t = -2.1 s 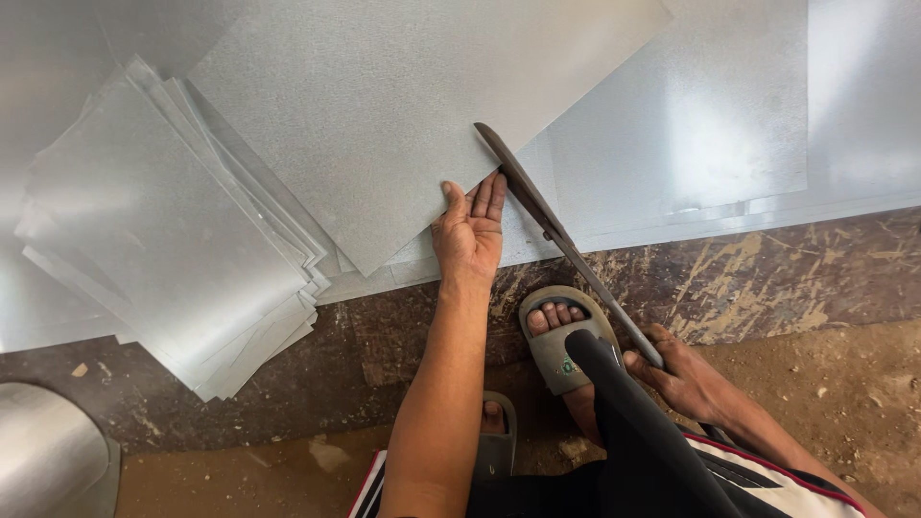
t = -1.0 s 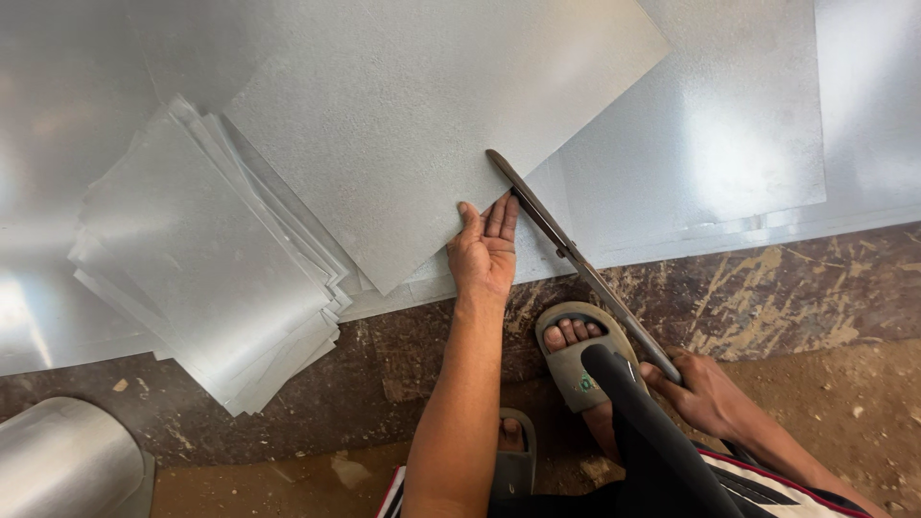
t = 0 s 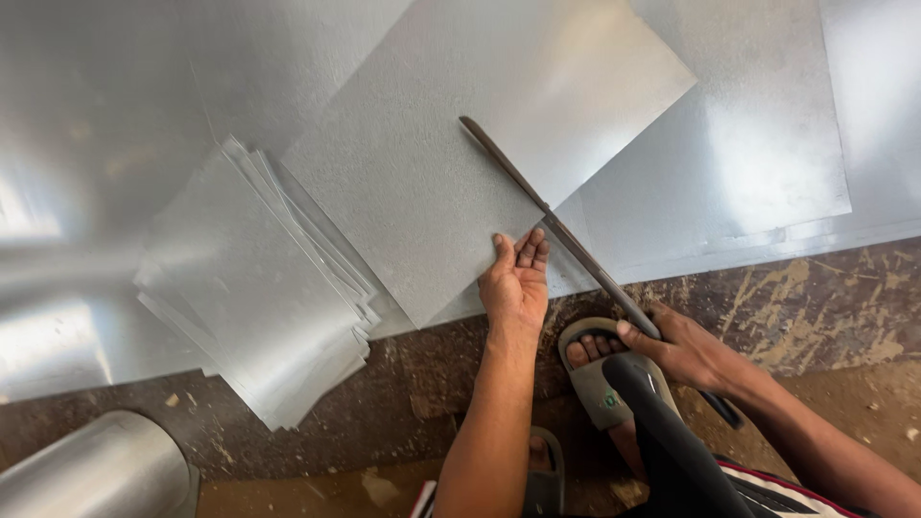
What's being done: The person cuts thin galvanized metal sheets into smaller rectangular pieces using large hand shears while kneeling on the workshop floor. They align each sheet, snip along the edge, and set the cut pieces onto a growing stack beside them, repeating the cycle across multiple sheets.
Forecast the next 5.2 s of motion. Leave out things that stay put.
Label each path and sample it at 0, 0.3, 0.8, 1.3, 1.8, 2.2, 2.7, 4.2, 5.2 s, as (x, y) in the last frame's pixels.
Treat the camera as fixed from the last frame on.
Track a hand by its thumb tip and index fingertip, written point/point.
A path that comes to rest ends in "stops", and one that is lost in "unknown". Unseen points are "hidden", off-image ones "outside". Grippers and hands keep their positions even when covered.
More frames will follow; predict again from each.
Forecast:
large metal hand shears: (573, 245) (574, 244) (558, 223) (552, 218) (536, 205) (519, 184) (507, 169) (620, 360) (620, 360)
rectangular galvanized metal sheet: (482, 127) (491, 125) (501, 127) (505, 134) (501, 131) (503, 133) (505, 145) (531, 153) (237, 294)
left hand: (496, 238)/(515, 231) (495, 239)/(517, 234) (502, 249)/(529, 246) (506, 250)/(527, 249) (507, 255)/(525, 254) (507, 256)/(534, 256) (506, 260)/(538, 260) (537, 239)/(511, 225) (239, 352)/(203, 359)
right hand: (625, 330)/(648, 352) (620, 328)/(640, 351) (597, 305)/(615, 321) (592, 296)/(606, 302) (575, 286)/(594, 309) (568, 266)/(581, 284) (555, 253)/(563, 272) (746, 202)/(770, 164) (631, 238)/(626, 222)

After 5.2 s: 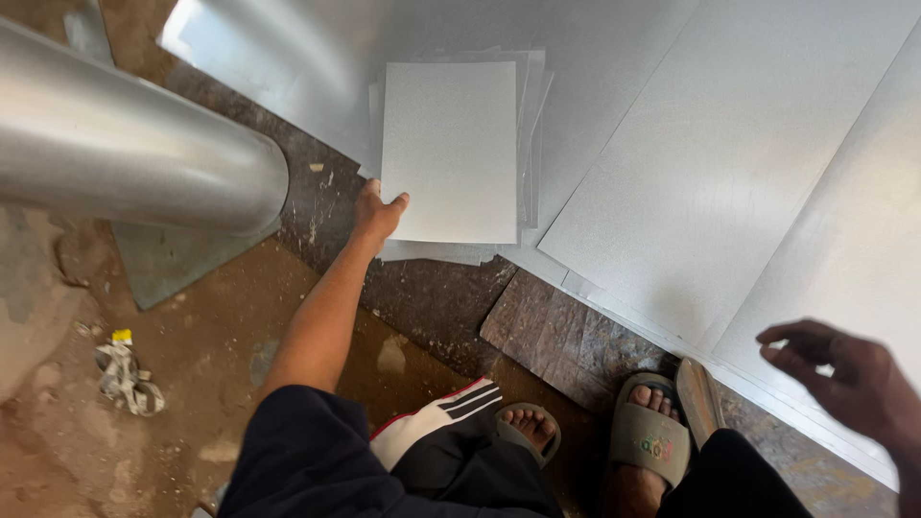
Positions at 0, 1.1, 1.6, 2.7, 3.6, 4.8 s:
bundle of cut metal pieces: (460, 158) (460, 158) (463, 145) (635, 234) (578, 287) (768, 461)
left hand: (413, 186)/(384, 169) (446, 197)/(384, 177) (427, 177)/(411, 178) (522, 225)/(513, 223) (491, 269)/(474, 248) (658, 338)/(661, 311)
right hand: (768, 357)/(768, 345) (621, 346)/(628, 344) (640, 327)/(638, 326) (702, 296)/(808, 236) (662, 316)/(679, 310) outside

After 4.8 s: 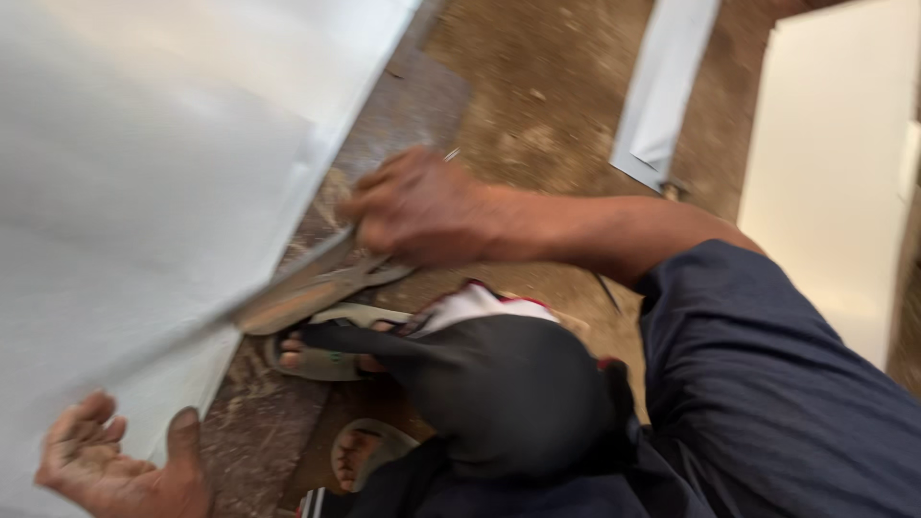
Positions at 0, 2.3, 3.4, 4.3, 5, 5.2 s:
bundle of cut metal pieces: outside outside outside (46, 512) (153, 425) (166, 398)
left hand: (143, 399)/(96, 410) outside outside outside outside outside
right hand: (375, 223)/(400, 227) (254, 198)/(242, 179) (116, 409)/(113, 393) (53, 429)/outside (127, 346)/(120, 338) (165, 302)/(153, 300)

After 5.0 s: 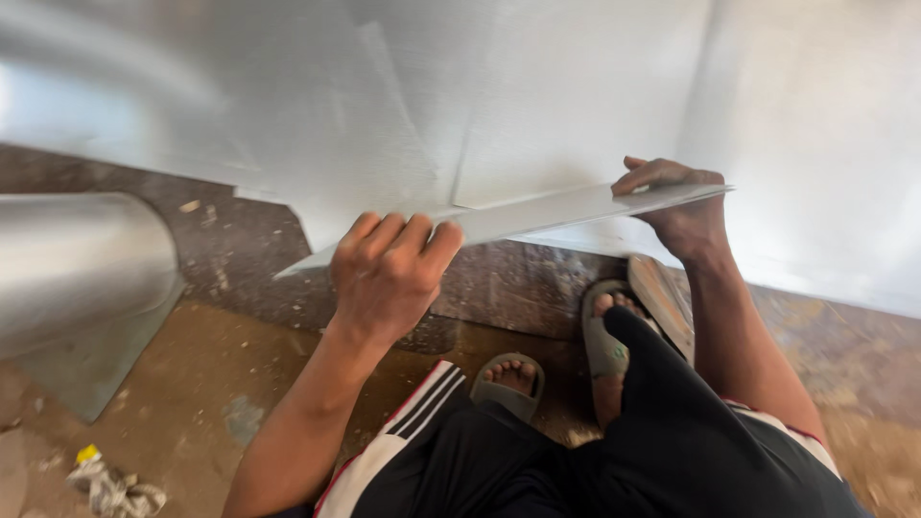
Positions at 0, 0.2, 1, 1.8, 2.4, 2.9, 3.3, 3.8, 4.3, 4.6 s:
bundle of cut metal pieces: (518, 219) (548, 218) (544, 209) (551, 188) (842, 385) outside outside outside outside hidden
left hand: (422, 237)/(435, 238) (483, 222)/(457, 203) (441, 229)/(418, 215) (490, 187)/(488, 203) (698, 307)/(716, 310) (483, 403)/(498, 389) unknown
right hand: (612, 201)/(618, 193) (647, 210)/(650, 202) (636, 209)/(645, 181) (581, 217)/(596, 229) (749, 368)/(784, 378) outside outside outside outside (809, 355)/(824, 337)

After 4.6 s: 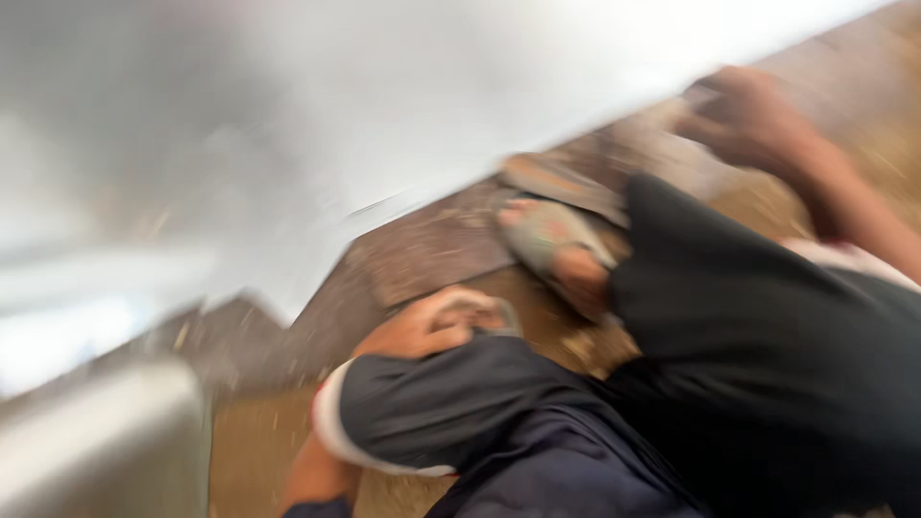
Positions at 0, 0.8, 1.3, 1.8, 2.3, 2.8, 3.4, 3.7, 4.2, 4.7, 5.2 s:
small cut metal sheet: (239, 217) (239, 217) (214, 205) (330, 99) (434, 175) (464, 141) (455, 126) (448, 120) (181, 211) (380, 161) (372, 136)
small cut metal sheet: hidden (245, 210) (235, 205) (339, 99) (441, 175) (474, 141) (462, 124) (463, 116) outside (511, 103) (400, 145)
left hand: (470, 333)/(490, 308) (280, 255)/(233, 297) (219, 248)/(208, 261) (269, 177)/(263, 182) (322, 268)/(294, 246) (357, 227)/(346, 221) (321, 214)/(321, 201) (321, 212)/(326, 207) (149, 310)/(190, 320) (243, 212)/(270, 225) (248, 206)/(269, 212)
right hand: (689, 126)/(695, 105) (458, 204)/(456, 197) (467, 182)/(469, 179) (437, 83)/outside (498, 122)/(512, 124) (500, 112)/(509, 104) (501, 95)/(509, 90) (514, 70)/(530, 72) outside (559, 12)/(563, 49) (468, 95)/(499, 106)

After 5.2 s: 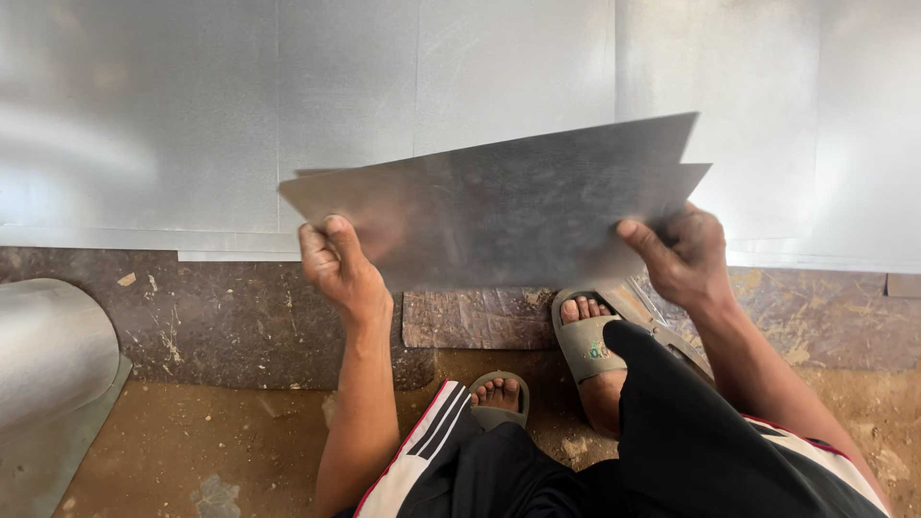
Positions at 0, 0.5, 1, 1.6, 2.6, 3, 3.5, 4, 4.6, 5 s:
small cut metal sheet: (497, 201) (520, 237) (513, 251) (523, 254) outside outside hidden hidden hidden hidden
small cut metal sheet: (518, 223) (527, 241) (515, 251) (526, 256) outside outside hidden hidden hidden hidden
left hand: (340, 221)/(350, 229) (413, 263)/(389, 254) (424, 276)/(400, 273) (437, 270)/(410, 264) (521, 370)/(528, 354) unknown
right hand: (625, 225)/(636, 241) (621, 222)/(626, 220) (645, 234)/(692, 176) (617, 263)/(650, 282) outside outside outside (775, 453)/(759, 442) (749, 426)/(729, 423) (692, 380)/(674, 355)

